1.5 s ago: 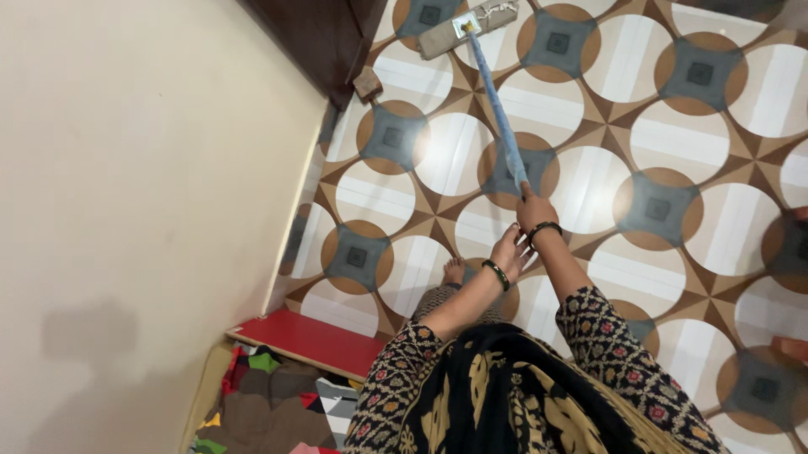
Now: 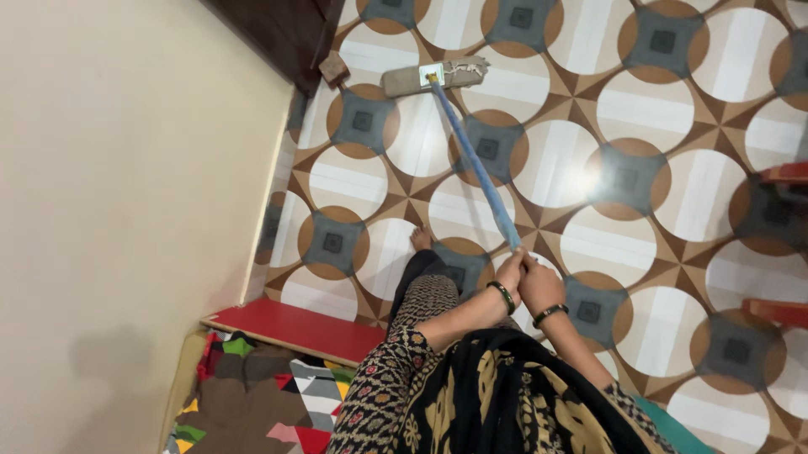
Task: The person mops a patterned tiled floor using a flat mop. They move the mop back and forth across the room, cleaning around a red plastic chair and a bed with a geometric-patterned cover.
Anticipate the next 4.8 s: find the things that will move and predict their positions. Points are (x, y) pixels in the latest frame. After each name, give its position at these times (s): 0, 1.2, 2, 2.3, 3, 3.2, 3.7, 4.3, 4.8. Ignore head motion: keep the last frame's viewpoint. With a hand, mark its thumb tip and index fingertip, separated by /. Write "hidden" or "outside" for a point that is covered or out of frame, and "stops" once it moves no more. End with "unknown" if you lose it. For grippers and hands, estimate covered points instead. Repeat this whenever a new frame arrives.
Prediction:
flat mop with blue handle: (465, 143) (477, 144) (528, 236) (509, 175) (485, 133) (510, 160) (566, 247) (542, 150) (537, 84)
left hand: (519, 244)/(530, 251) (535, 236)/(556, 242) (615, 355)/(632, 370) (560, 287)/(569, 287) (519, 222)/(534, 229) (557, 259)/(559, 263) (614, 364)/(615, 385) (553, 249)/(546, 259) (532, 170)/(525, 179)
right hand: (521, 264)/(519, 257) (540, 260)/(538, 247) (618, 389)/(617, 371) (567, 311)/(571, 291) (517, 250)/(518, 234) (548, 287)/(551, 272) (599, 399)/(601, 381) (534, 278)/(545, 260) (513, 183)/(521, 169)

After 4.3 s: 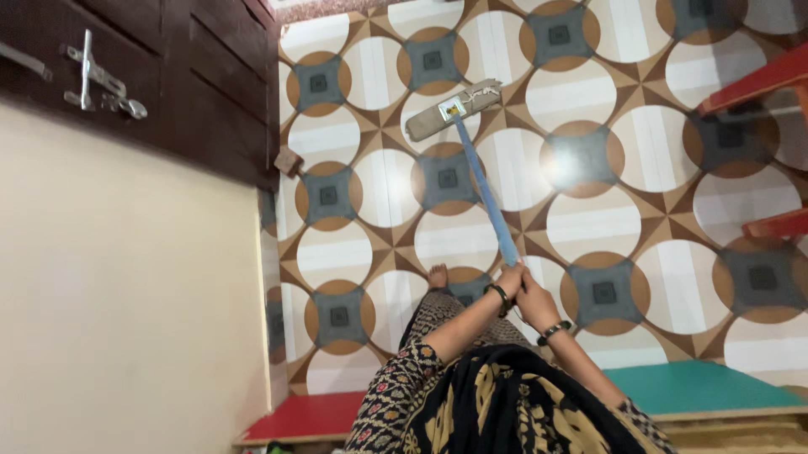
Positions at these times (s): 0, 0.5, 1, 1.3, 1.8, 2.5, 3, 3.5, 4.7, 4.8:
flat mop with blue handle: (476, 166) (447, 111) (499, 182) (550, 242) (558, 222) (538, 106) (554, 157) (565, 228) (521, 65) (527, 66)
left hand: (524, 251)/(523, 262) (476, 186)/(475, 195) (551, 278)/(530, 274) (612, 351)/(584, 353) (587, 324)/(573, 329) (536, 214)/(530, 193) (554, 253)/(571, 232) (560, 321)/(577, 312) (516, 153)/(529, 138) (519, 165)/(532, 143)
right hand: (518, 286)/(522, 265) (463, 204)/(467, 188) (537, 303)/(539, 286) (609, 393)/(608, 369) (584, 360)/(587, 336) (534, 173)/(540, 163) (549, 228)/(531, 231) (545, 329)/(545, 309) (499, 172)/(504, 163) (497, 186)/(506, 170)

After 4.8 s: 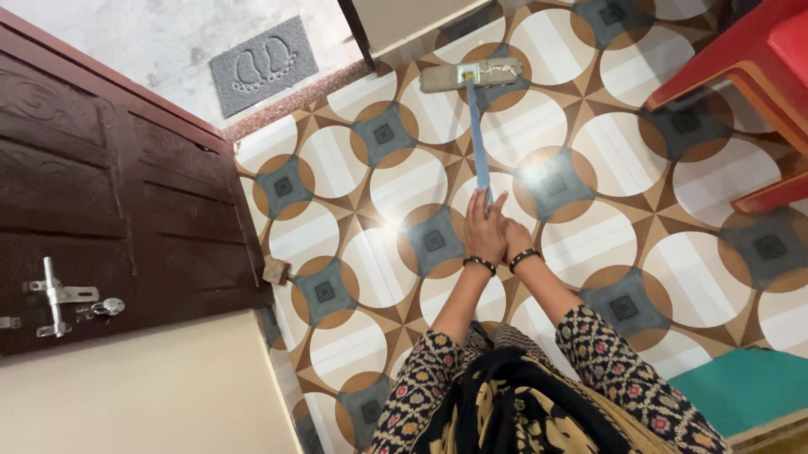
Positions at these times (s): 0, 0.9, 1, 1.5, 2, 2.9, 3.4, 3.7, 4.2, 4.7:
flat mop with blue handle: (476, 122) (574, 298) (569, 291) (544, 233) (508, 129) (577, 253) (562, 271) (547, 209) (527, 142) (574, 216)
left hand: (499, 220)/(505, 196) (587, 411)/(590, 392) (577, 407)/(579, 387) (559, 358)/(560, 338) (516, 223)/(519, 212) outside/(498, 437) outside (485, 433)/(485, 416) (503, 405)/(498, 392) (577, 315)/(580, 312)
right hand: (487, 238)/(491, 219) (556, 403)/(545, 373) (563, 377)/(554, 352) (537, 314)/(518, 318) (509, 202)/(499, 197) (618, 382)/(622, 343) (585, 414)/(590, 377) (560, 327)/(563, 301) (518, 222)/(525, 207) (604, 321)/(603, 296)

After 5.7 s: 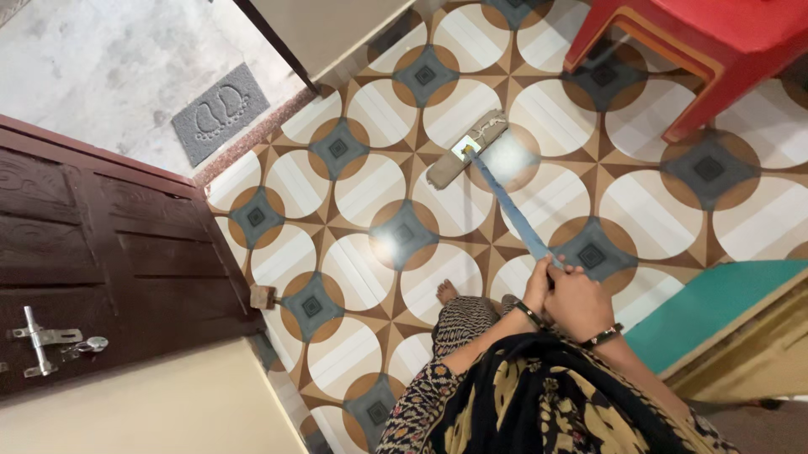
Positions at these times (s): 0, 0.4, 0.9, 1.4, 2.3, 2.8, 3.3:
flat mop with blue handle: (499, 192) (461, 137) (469, 125) (528, 194) (514, 177) (460, 94) (441, 123)
left hand: (548, 252)/(563, 258) (485, 216)/(499, 211) (490, 222)/(505, 216) (562, 256)/(588, 261) (547, 241)/(555, 250) (467, 179)/(466, 176) (432, 200)/(428, 194)
right hand: (550, 283)/(548, 274) (490, 213)/(494, 205) (502, 210)/(505, 199) (587, 289)/(584, 274) (553, 288)/(552, 265) (472, 178)/(478, 163) (435, 206)/(438, 193)

